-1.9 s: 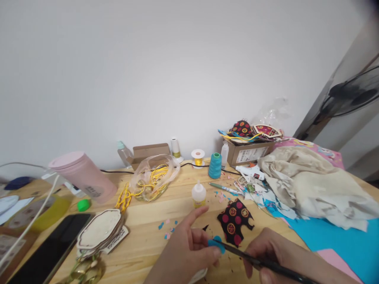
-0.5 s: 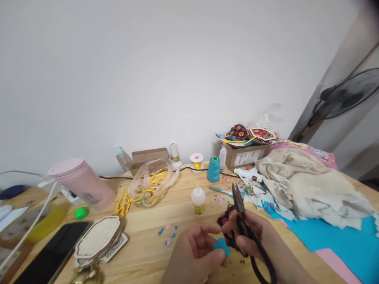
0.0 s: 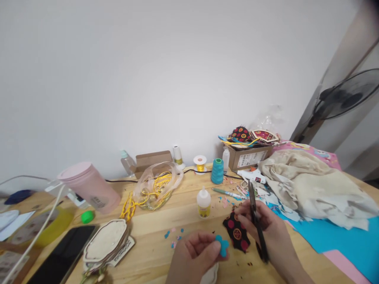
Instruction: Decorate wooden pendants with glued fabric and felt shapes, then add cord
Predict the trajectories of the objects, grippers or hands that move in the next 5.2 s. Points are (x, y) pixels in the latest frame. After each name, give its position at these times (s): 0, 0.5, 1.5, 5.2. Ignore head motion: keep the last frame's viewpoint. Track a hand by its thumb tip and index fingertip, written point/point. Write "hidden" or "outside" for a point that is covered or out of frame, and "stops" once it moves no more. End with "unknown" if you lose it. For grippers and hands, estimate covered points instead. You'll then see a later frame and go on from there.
black scissors: (257, 221) (252, 231) (260, 225) (227, 266)
blue felt flower: (221, 245) (205, 232) (198, 241) hidden
black patterned fabric scrap: (237, 232) (235, 228) (235, 234) (243, 226)
left hand: (223, 240)/(217, 240) (207, 235)/(200, 231) (204, 247)/(200, 245) unknown
right hand: (238, 215)/(242, 208) (239, 224)/(239, 213) (233, 227)/(229, 228) outside

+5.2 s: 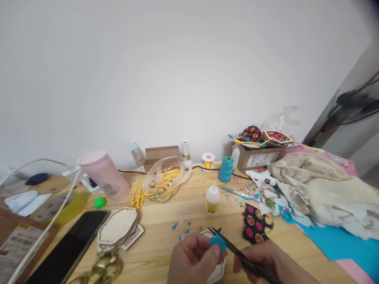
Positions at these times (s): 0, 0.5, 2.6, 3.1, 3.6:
black scissors: (244, 260) (252, 261) (254, 245) (252, 238) (245, 242)
right hand: (246, 283)/(233, 283) outside/(239, 278) (246, 261)/(237, 245) (228, 229)/(233, 216) (221, 241)/(227, 224)

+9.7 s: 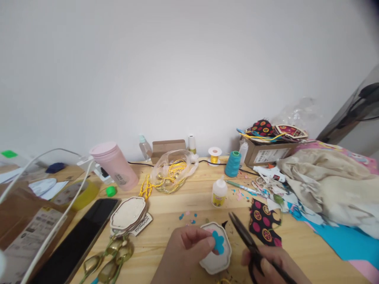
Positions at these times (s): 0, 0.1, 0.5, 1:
blue felt flower: (217, 242) (216, 240) (211, 229) (208, 231)
left hand: (217, 240)/(217, 246) (215, 234)/(216, 240) (210, 229)/(211, 229) (203, 231)/(208, 232)

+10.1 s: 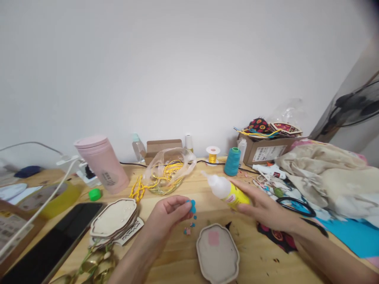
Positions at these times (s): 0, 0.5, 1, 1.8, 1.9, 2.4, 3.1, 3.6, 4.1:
blue felt flower: (192, 207) hidden hidden hidden hidden outside outside outside (211, 281)
glue bottle with yellow label: (229, 192) (248, 237) (233, 225) (239, 228) (239, 234) (238, 233) (239, 225) (237, 224) (237, 208)
wooden pendant with pink felt: (217, 253) (217, 253) (217, 253) (217, 253) (217, 253) (217, 253) (217, 253) (218, 251) (214, 232)
right hand: (236, 206)/(226, 183) (253, 251)/(241, 224) (226, 261)/(222, 232) (227, 255)/(226, 238) (226, 257)/(226, 241) (225, 257)/(226, 240) (225, 255)/(226, 235) (224, 249)/(225, 233) (226, 225)/(226, 214)

